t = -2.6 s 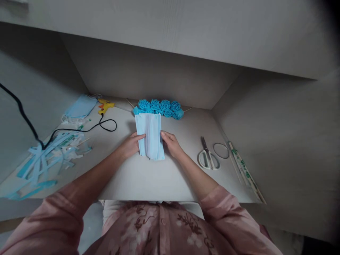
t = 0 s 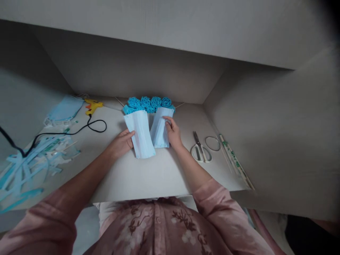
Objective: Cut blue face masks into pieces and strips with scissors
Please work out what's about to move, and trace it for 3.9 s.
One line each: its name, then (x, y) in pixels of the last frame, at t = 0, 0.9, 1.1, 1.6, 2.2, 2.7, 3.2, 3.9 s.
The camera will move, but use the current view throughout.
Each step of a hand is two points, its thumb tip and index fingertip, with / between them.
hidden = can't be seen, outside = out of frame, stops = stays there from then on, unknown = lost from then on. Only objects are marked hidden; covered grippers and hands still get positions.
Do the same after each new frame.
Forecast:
stack of trimmed blue face masks: (144, 133) (151, 132) (170, 122) (147, 139) (144, 129) (146, 127) stops
left hand: (136, 132)/(139, 129) (137, 132)/(139, 130) (135, 130)/(137, 129) (139, 134)/(142, 131) (142, 131)/(140, 123) (144, 135)/(138, 127) (146, 136)/(141, 125) (147, 131)/(146, 129)
right hand: (166, 123)/(163, 117) (162, 123)/(164, 128) (176, 117)/(178, 114) (151, 129)/(145, 126) (151, 126)/(159, 104) (148, 134)/(149, 122) (152, 130)/(152, 117) (150, 133)/(154, 114)

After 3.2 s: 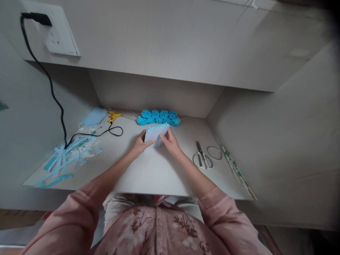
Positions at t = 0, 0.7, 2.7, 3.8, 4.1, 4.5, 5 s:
stack of trimmed blue face masks: (156, 134) (156, 134) (160, 139) (152, 130) (151, 127) (155, 130) (158, 133)
right hand: (160, 134)/(160, 125) (158, 137)/(162, 123) (165, 142)/(165, 145) (156, 139)/(159, 144) (155, 137)/(158, 142) (159, 137)/(157, 137) (163, 138)/(162, 141)

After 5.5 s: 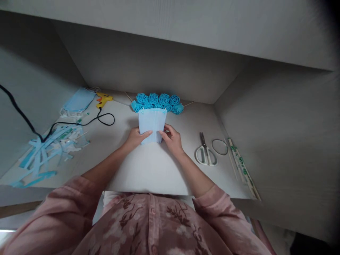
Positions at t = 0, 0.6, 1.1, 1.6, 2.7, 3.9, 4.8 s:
stack of trimmed blue face masks: (152, 125) (153, 125) (155, 127) (154, 125) (156, 126) (158, 127) (171, 124)
left hand: (153, 132)/(150, 132) (152, 131)/(149, 130) (152, 131)/(150, 129) (148, 129)/(148, 126) (150, 130)/(148, 134) (150, 131)/(150, 131) (144, 123)/(154, 128)
right hand: (160, 132)/(160, 126) (159, 133)/(160, 132) (160, 132)/(161, 136) (160, 132)/(161, 132) (162, 132)/(164, 136) (161, 132)/(162, 133) (169, 129)/(169, 132)

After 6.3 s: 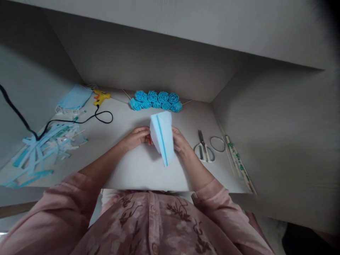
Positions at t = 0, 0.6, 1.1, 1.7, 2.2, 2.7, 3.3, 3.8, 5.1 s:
stack of trimmed blue face masks: (163, 135) (155, 132) (149, 128) (155, 132) (155, 132) (155, 132) (157, 131) (150, 123) (152, 124)
left hand: (150, 129)/(153, 134) (151, 127)/(151, 132) (143, 121)/(147, 122) (146, 124)/(152, 126) (147, 125)/(153, 125) (149, 125)/(155, 124) (149, 125)/(155, 124) (141, 118)/(148, 117) (141, 119)/(148, 117)
right hand: (165, 130)/(163, 130) (162, 127)/(165, 128) (192, 117)/(193, 116) (173, 126)/(177, 114) (170, 126)/(166, 126) (160, 128)/(164, 128) (165, 125)/(166, 130) (190, 118)/(195, 111) (182, 119)/(188, 114)

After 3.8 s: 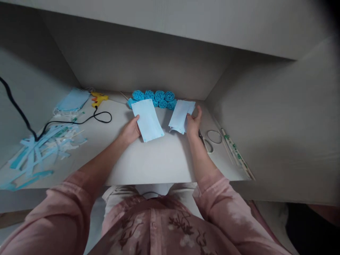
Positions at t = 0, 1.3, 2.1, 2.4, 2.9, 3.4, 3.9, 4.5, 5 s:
stack of trimmed blue face masks: (148, 120) (150, 121) (150, 119) (151, 124) (143, 119) (149, 121) (165, 107) (154, 117) (152, 118)
left hand: (139, 116)/(146, 115) (140, 116)/(147, 115) (141, 114)/(147, 113) (141, 116)/(148, 116) (131, 111)/(141, 111) (137, 113)/(147, 112) (134, 111)/(141, 109) (144, 124)/(145, 110) (153, 125)/(149, 120)
right hand: (187, 114)/(190, 108) (179, 115)/(184, 110) (159, 109)/(158, 116) (155, 119)/(160, 123) (183, 108)/(190, 103) (162, 116)/(156, 116) (167, 112)/(172, 97) (157, 120)/(158, 111) (157, 121)/(156, 112)

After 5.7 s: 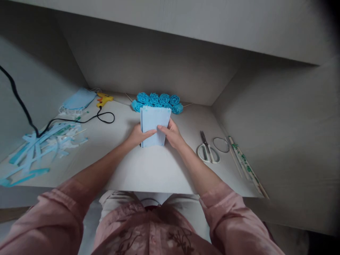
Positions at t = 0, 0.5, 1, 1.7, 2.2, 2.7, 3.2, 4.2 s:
stack of trimmed blue face masks: (155, 126) (153, 120) (154, 120) (156, 119) (153, 120) (157, 116) (156, 118) (155, 119)
left hand: (157, 130)/(153, 124) (155, 129)/(151, 126) (155, 129)/(152, 127) (154, 126)/(154, 124) (155, 129)/(153, 126) (151, 124)/(150, 121) (147, 119)/(144, 121) (152, 125)/(151, 123)

